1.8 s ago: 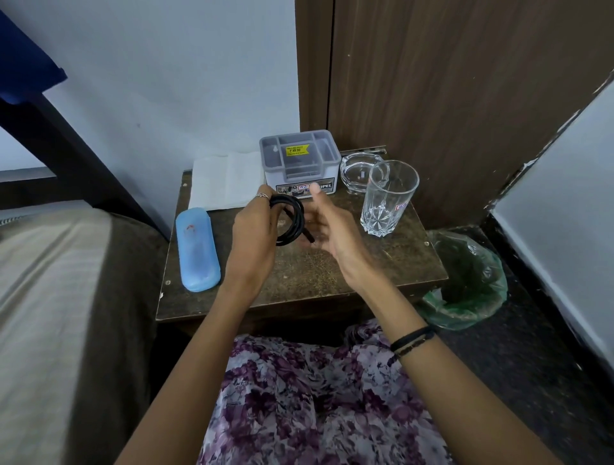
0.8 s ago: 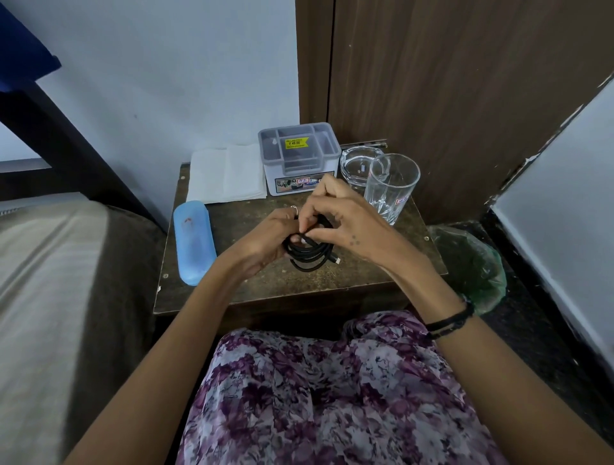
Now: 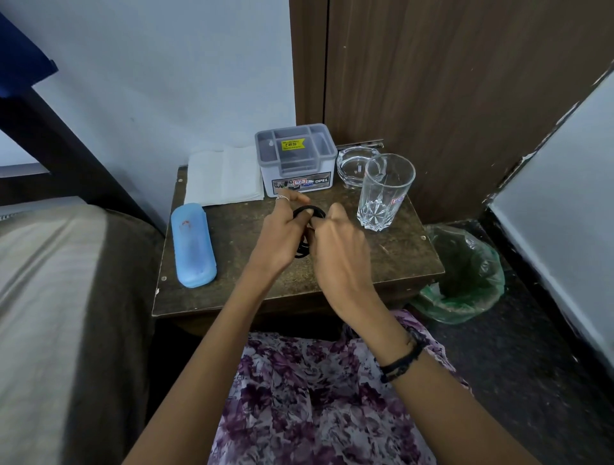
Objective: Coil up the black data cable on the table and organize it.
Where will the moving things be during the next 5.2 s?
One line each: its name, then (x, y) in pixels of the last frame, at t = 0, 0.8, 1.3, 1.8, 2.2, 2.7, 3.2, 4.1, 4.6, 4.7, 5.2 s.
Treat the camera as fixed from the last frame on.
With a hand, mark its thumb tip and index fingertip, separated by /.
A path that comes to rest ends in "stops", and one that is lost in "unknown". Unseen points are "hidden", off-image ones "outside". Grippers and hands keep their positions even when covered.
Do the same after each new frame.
black data cable: (306, 228) (300, 217) (294, 221) (291, 219) (290, 221) (305, 233) (306, 230) (300, 235) (296, 229) (302, 231) (298, 235)
left hand: (307, 206)/(309, 202) (295, 203)/(300, 205) (290, 208)/(297, 210) (289, 205)/(294, 208) (284, 211)/(286, 213) (307, 223)/(314, 225) (285, 215)/(295, 215) (297, 222)/(308, 219) (284, 215)/(287, 215) (288, 217)/(290, 220) (290, 224)/(293, 226)
right hand: (315, 223)/(313, 220) (311, 229)/(307, 219) (297, 242)/(303, 231) (294, 244)/(291, 238) (302, 239)/(299, 225) (312, 212)/(312, 212) (317, 215)/(316, 209) (317, 210)/(315, 212) (295, 228)/(290, 224) (300, 233)/(295, 231) (298, 249)/(292, 246)

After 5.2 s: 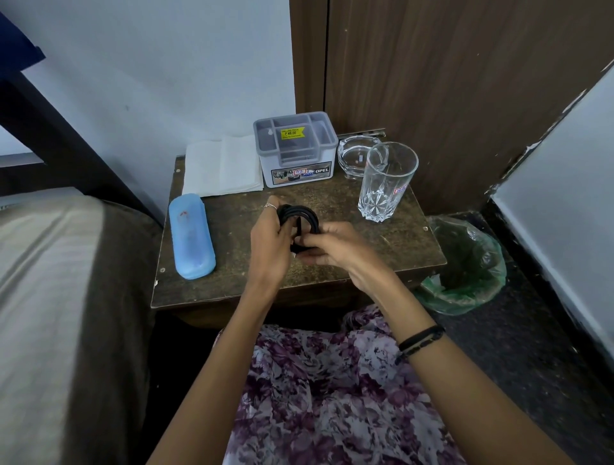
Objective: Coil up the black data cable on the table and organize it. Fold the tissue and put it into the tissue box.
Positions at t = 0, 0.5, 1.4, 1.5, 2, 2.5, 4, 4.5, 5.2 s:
black data cable: (298, 226) (312, 221) (292, 233) (288, 235) (277, 238) (267, 235) (235, 222) stops
white paper tissue: (223, 166) (223, 166) (223, 166) (223, 166) (223, 166) (223, 166) (217, 158) (217, 156) (216, 134)
left hand: (290, 215)/(293, 217) (301, 220)/(311, 214) (283, 226)/(292, 221) (277, 232)/(285, 222) (278, 229)/(266, 218) (254, 240)/(251, 213) (214, 176)/(191, 171) (216, 184)/(199, 173) (225, 157)/(216, 153)
right hand: (298, 240)/(292, 237) (319, 216)/(314, 207) (305, 217)/(303, 207) (308, 220)/(305, 210) (289, 236)/(293, 233) (275, 236)/(280, 218) (232, 190)/(244, 157) (228, 179)/(249, 156) (234, 146)/(270, 113)

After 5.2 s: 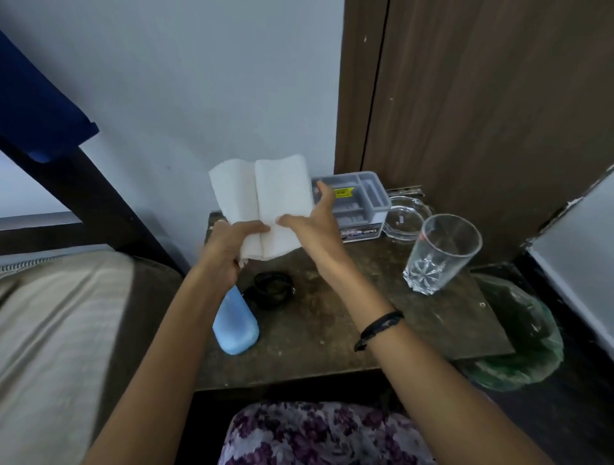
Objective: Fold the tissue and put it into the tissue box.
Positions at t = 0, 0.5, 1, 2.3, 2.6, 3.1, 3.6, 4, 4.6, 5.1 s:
white paper tissue: (263, 203) (370, 317) (370, 321) (378, 326) (393, 313) (385, 291) (382, 268) (364, 278) (380, 270) (370, 288)
left hand: (269, 225)/(259, 219) (349, 335)/(327, 311) (321, 318)/(331, 315) (338, 349)/(333, 314) (384, 325)/(361, 305) (383, 317)/(374, 292) (383, 299)/(365, 262) (362, 305)/(355, 275) (375, 295)/(374, 273) (382, 305)/(379, 293)
right hand: (280, 215)/(317, 179) (387, 324)/(406, 284) (368, 346)/(373, 305) (414, 342)/(424, 307) (419, 341)/(415, 300) (400, 306)/(416, 266) (387, 291)/(384, 261) (386, 302)/(377, 285) (384, 286)/(414, 218) (372, 299)/(370, 237)

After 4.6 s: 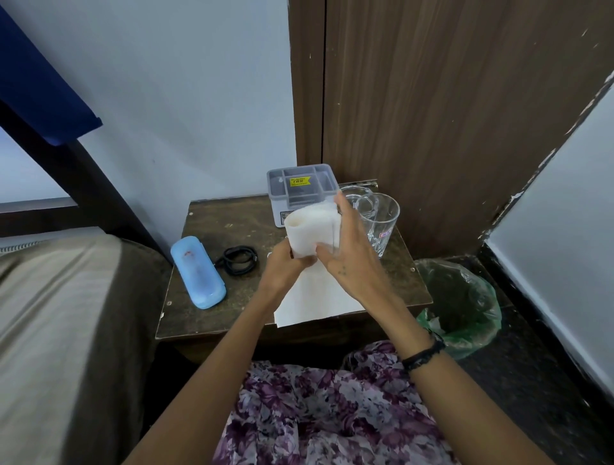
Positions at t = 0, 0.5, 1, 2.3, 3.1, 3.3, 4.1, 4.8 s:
white paper tissue: (313, 230) (304, 244) (314, 235) (312, 244) (315, 233) (304, 207) (297, 126) (299, 135)
left hand: (315, 255)/(316, 239) (320, 262)/(320, 255) (316, 263)/(317, 244) (315, 267)/(314, 254) (302, 260)/(303, 246) (296, 232)/(280, 214) (287, 164)/(294, 141) (286, 170)/(292, 151)
right hand: (315, 242)/(336, 189) (306, 253)/(304, 204) (315, 265)/(321, 224) (320, 265)/(319, 245) (323, 254)/(322, 236) (314, 240)/(313, 219) (302, 157)/(309, 155) (304, 166)/(308, 158)

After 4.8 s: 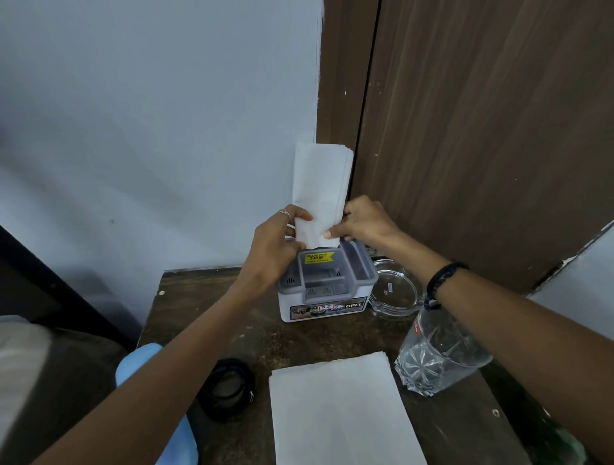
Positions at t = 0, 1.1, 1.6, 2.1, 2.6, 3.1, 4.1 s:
white paper tissue: (320, 195) (323, 202) (321, 213) (319, 215) (322, 219) (319, 221) (318, 225)
left hand: (301, 244)/(311, 219) (299, 238)/(292, 214) (306, 240)/(300, 231) (304, 238)/(299, 227) (303, 239)/(301, 219) (309, 241)/(301, 221) (301, 237)/(297, 231)
right hand: (324, 236)/(329, 222) (326, 241)/(331, 228) (326, 240)/(328, 226) (321, 235)/(325, 234) (325, 244)/(332, 230) (323, 244)/(334, 232) (329, 241)/(326, 230)

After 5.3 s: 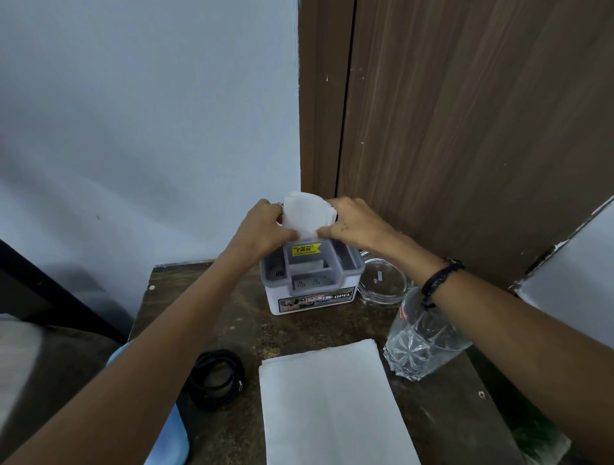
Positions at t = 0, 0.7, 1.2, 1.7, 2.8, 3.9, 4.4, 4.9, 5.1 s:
white paper tissue: (332, 407) (332, 407) (332, 407) (327, 401) (334, 393) (331, 360) (323, 234) (307, 199) (311, 204)
left hand: (296, 230)/(286, 218) (305, 248)/(308, 247) (299, 433)/(307, 398) outside/(260, 419) (367, 436)/(335, 402) (320, 424)/(325, 404) (309, 286)/(302, 283) (293, 263)/(288, 244) (288, 264)/(288, 250)
right hand: (315, 233)/(314, 220) (316, 237)/(315, 227) (367, 402)/(363, 380) (365, 443)/(392, 400) (358, 416)/(351, 432) (362, 410)/(356, 405) (352, 285)/(347, 260) (327, 248)/(320, 228) (322, 255)/(325, 239)

